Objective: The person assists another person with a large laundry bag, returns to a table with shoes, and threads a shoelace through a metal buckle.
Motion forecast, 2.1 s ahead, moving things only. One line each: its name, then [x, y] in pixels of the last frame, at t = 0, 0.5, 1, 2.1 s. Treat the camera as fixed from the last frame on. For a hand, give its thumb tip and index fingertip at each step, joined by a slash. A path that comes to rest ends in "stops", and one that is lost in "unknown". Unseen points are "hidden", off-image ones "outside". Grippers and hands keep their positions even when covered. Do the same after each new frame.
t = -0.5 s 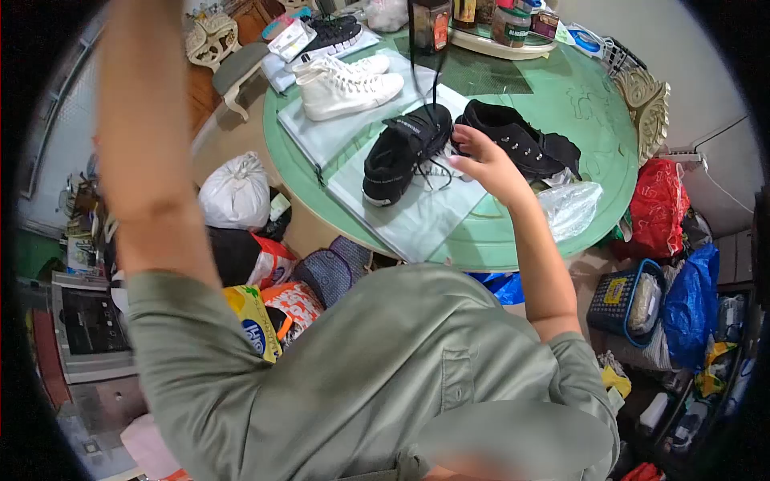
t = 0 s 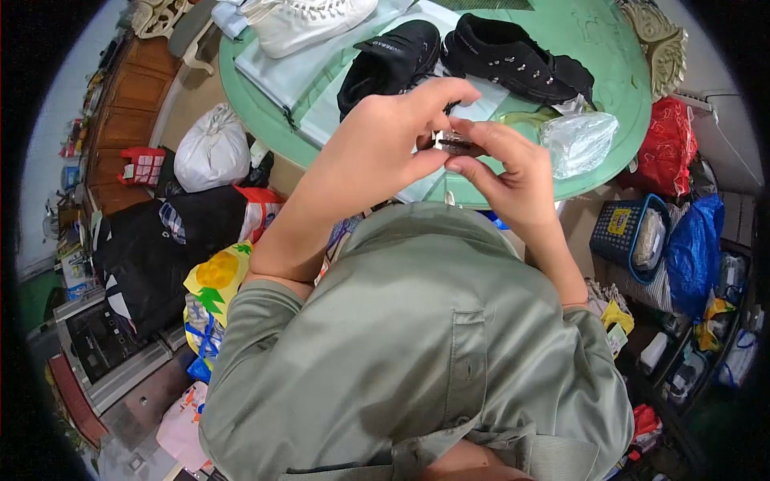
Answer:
black shoelace: [450, 109] [446, 94] stops
left hand: [439, 152]/[466, 98] [454, 169]/[461, 126] [434, 151]/[437, 142] [458, 166]/[457, 137]

